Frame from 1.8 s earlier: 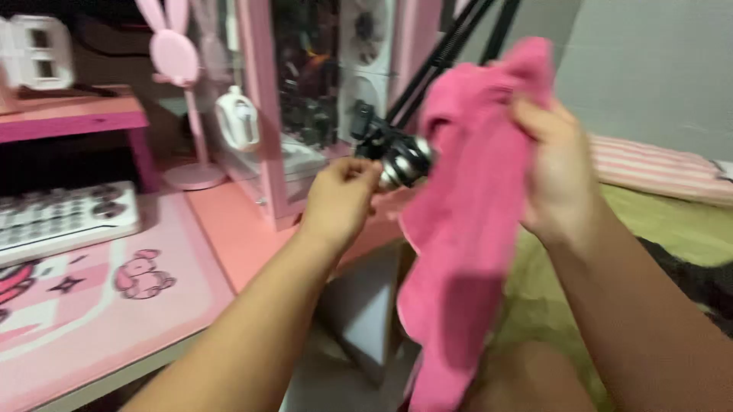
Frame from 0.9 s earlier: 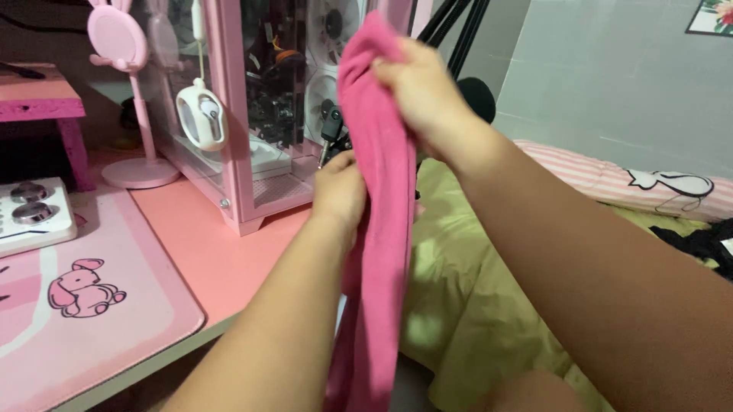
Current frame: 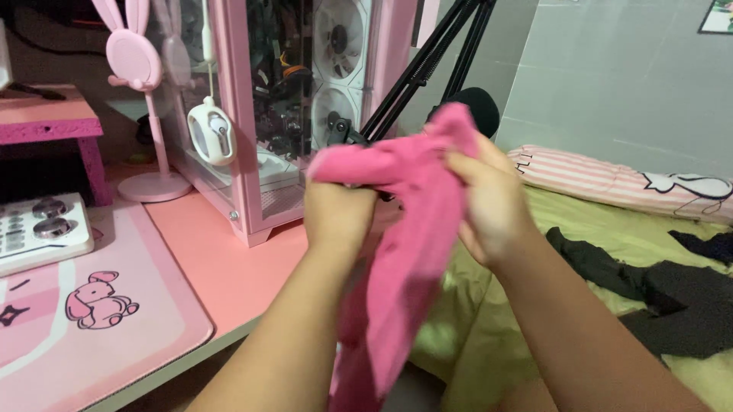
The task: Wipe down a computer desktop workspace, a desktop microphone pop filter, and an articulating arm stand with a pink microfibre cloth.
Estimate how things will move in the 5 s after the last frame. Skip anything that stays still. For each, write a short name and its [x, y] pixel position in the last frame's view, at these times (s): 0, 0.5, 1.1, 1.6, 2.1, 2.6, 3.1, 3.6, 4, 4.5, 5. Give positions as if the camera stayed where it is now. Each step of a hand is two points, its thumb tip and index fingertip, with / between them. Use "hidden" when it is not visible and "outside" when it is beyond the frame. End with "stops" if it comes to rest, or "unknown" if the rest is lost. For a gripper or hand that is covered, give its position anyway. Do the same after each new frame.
pink microfibre cloth: [410, 229] [521, 301] [525, 235] [494, 180] [512, 196] [531, 210] [522, 210] [534, 210] [510, 199] [500, 203] [496, 198]
silver microphone: hidden [426, 147] [427, 149] [427, 152] [428, 153] [424, 153] [423, 155] [432, 137] [376, 163] [367, 165] [366, 163]
black foam microphone cover: [472, 111] [459, 121] [460, 123] [463, 129] [468, 131] [461, 129] [464, 135] [475, 123] [476, 129] stops
left hand: [375, 179]/[355, 159] [435, 182]/[407, 140] [435, 174]/[415, 139] [437, 170]/[429, 120] [440, 173]/[427, 124] [438, 170]/[428, 125] [438, 171]/[425, 132] [484, 156]/[457, 116] [487, 148]/[466, 112] [477, 148]/[463, 115] [472, 145]/[464, 113]
right hand: [451, 150]/[433, 126] [591, 227]/[553, 215] [589, 162]/[560, 151] [514, 109]/[501, 102] [520, 121]/[511, 134] [531, 159]/[519, 138] [520, 163]/[510, 144] [533, 164]/[520, 149] [503, 135]/[489, 133] [494, 140]/[488, 144] [485, 142]/[476, 152]

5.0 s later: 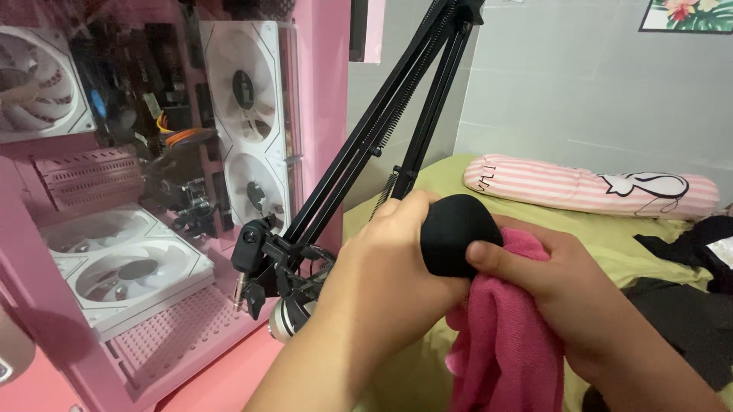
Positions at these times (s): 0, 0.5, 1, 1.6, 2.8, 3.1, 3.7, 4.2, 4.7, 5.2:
pink microfibre cloth: [504, 334] [505, 334] [510, 332] [514, 342] [514, 338] [520, 337] [520, 337] [526, 336] [538, 335] [564, 332]
silver microphone: [295, 317] [392, 263] [391, 263] [388, 262] [385, 257] [390, 261] [394, 264] [402, 267] [407, 260] [423, 252]
black foam microphone cover: [459, 235] [447, 239] [448, 238] [445, 234] [448, 229] [455, 231] [457, 234] [466, 235] [459, 231] [533, 195]
left hand: [463, 271]/[444, 215] [426, 307]/[396, 265] [426, 302]/[400, 266] [425, 291]/[391, 259] [426, 296]/[406, 240] [431, 298]/[407, 242] [433, 300]/[407, 236] [437, 301]/[418, 222] [426, 300]/[419, 214] [426, 301]/[417, 224]
right hand: [479, 249]/[462, 247] [481, 247]/[470, 226] [479, 268]/[465, 201] [514, 245]/[492, 269] [500, 206]/[472, 221] [503, 208]/[477, 225] [505, 208]/[480, 224] [510, 210]/[486, 228] [492, 214]/[478, 224] [577, 176]/[545, 195]

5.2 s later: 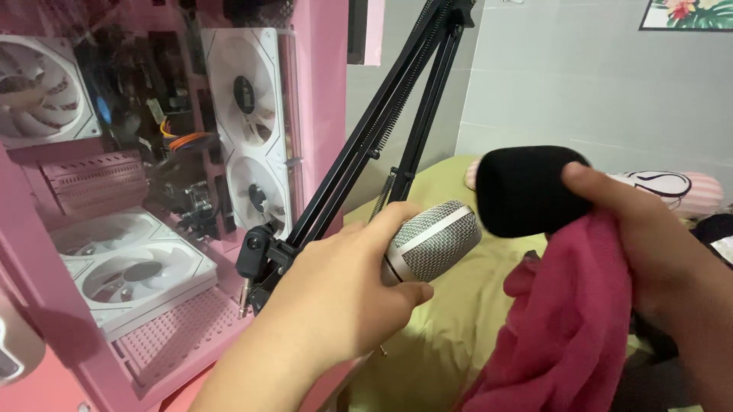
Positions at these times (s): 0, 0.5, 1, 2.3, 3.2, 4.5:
pink microfibre cloth: [564, 326] [571, 343] [564, 350] [545, 341] [564, 319] [531, 312]
silver microphone: [421, 247] [457, 227] [437, 232] [429, 228] [407, 241] [406, 245]
black foam microphone cover: [531, 191] [549, 221] [554, 227] [533, 222] [518, 196] [527, 173]
left hand: [424, 295]/[416, 221] [493, 253]/[463, 225] [449, 259]/[439, 199] [444, 234]/[442, 180] [414, 270]/[380, 228] [408, 294]/[379, 263]
right hand: [574, 172]/[544, 191] [603, 210]/[561, 218] [609, 220]/[563, 231] [586, 226]/[542, 239] [548, 189]/[530, 190] [569, 168]/[534, 186]

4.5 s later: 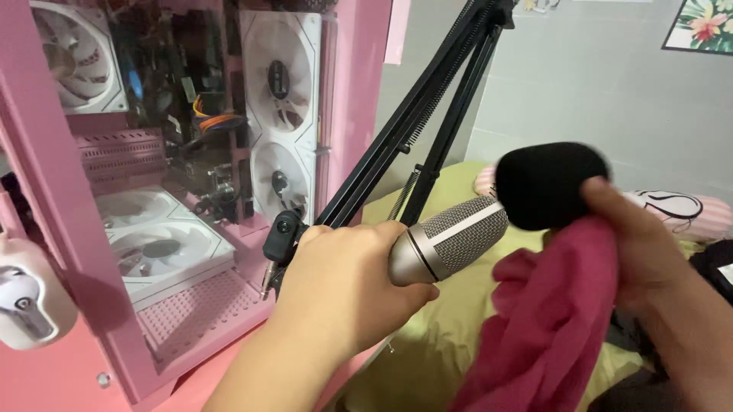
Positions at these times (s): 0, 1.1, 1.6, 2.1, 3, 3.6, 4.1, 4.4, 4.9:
pink microfibre cloth: [544, 326] [569, 338] [558, 340] [541, 345] [505, 364] [493, 365] [489, 353] [463, 352] [464, 352]
silver microphone: [431, 247] [431, 249] [426, 256] [419, 261] [416, 262] [414, 259] [416, 247] [422, 242] [419, 247]
black foam microphone cover: [551, 185] [570, 197] [510, 221] [489, 233] [481, 234] [470, 228] [477, 230] [468, 231] [463, 233]
left hand: [430, 298]/[401, 264] [431, 298]/[404, 271] [431, 302]/[406, 270] [432, 305]/[405, 276] [431, 305]/[406, 272] [429, 298]/[413, 235] [479, 256]/[431, 188] [485, 245]/[447, 200] [463, 242]/[436, 213]
right hand: [597, 184]/[557, 199] [619, 207]/[574, 222] [534, 230]/[523, 218] [507, 247]/[499, 235] [479, 280]/[488, 213] [464, 285]/[484, 215] [536, 218]/[479, 220] [519, 229]/[463, 243] [508, 232]/[459, 228]

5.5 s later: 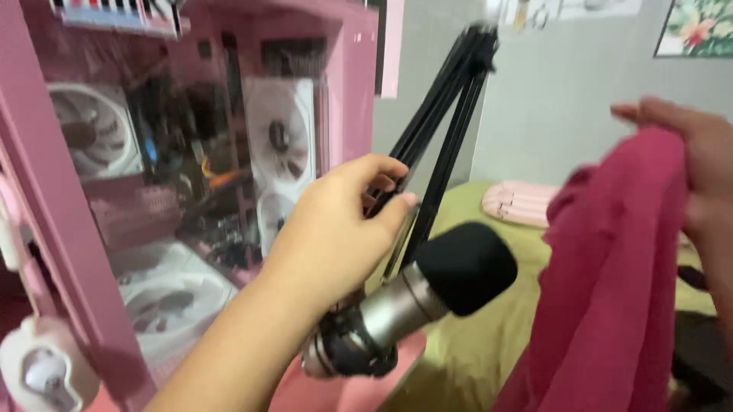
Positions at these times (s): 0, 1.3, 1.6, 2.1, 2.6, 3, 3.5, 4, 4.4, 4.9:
pink microfibre cloth: [601, 280] [486, 305] [482, 309] [491, 201] [479, 338] [479, 354] [468, 360] [458, 370] [428, 381] [432, 379]
black articulating microphone arm: [433, 132] [401, 146] [398, 144] [406, 141] [409, 142] [409, 143] stops
left hand: [415, 203]/[401, 171] [340, 247]/[330, 221] [340, 257]/[325, 225] [343, 266]/[333, 227] [344, 274]/[332, 222] [345, 275]/[332, 225] stops
right hand: [637, 109]/[603, 109] [467, 128]/[445, 131] [443, 128]/[424, 136] [487, 84]/[473, 55] [481, 215]/[458, 212] [469, 260]/[460, 262] [447, 273]/[429, 223] [437, 288]/[411, 257] [395, 318]/[379, 268] [402, 313]/[385, 285]

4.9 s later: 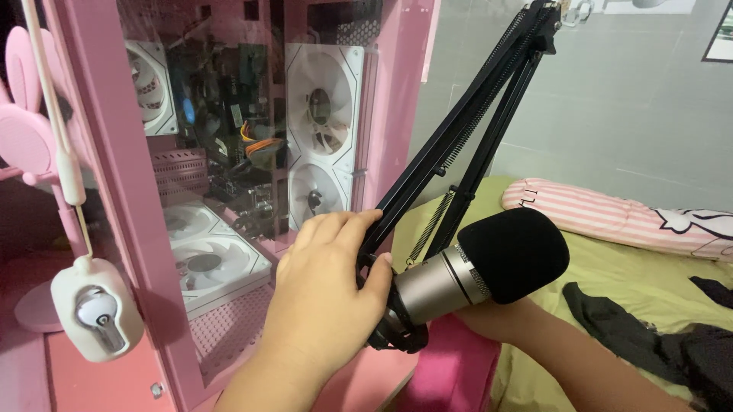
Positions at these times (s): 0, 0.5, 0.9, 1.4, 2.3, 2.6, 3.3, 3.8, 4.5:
pink microfibre cloth: [454, 368] [454, 370] [453, 370] [452, 368] [479, 364] [509, 348] [499, 180] [483, 195] [451, 333]
silver microphone: [435, 286] [435, 286] [435, 286] [435, 286] [435, 286] [435, 286] [426, 293] [420, 292] [414, 300]
black articulating microphone arm: [462, 128] [462, 128] [462, 129] [460, 128] [463, 129] [461, 127] [430, 154] [418, 163] [459, 109]
left hand: [384, 260]/[375, 208] [386, 259]/[376, 208] [386, 263]/[374, 208] [384, 265]/[373, 209] [385, 266]/[374, 210] [381, 265]/[370, 213] [375, 267]/[342, 201] [375, 286]/[294, 227] [377, 293]/[301, 228]
right hand: [428, 300]/[412, 271] [427, 299]/[415, 264] [428, 300]/[413, 270] [425, 300]/[410, 262] [482, 271]/[470, 223] [546, 226]/[543, 180] outside [450, 48]/[441, 46] [353, 192]/[341, 190]

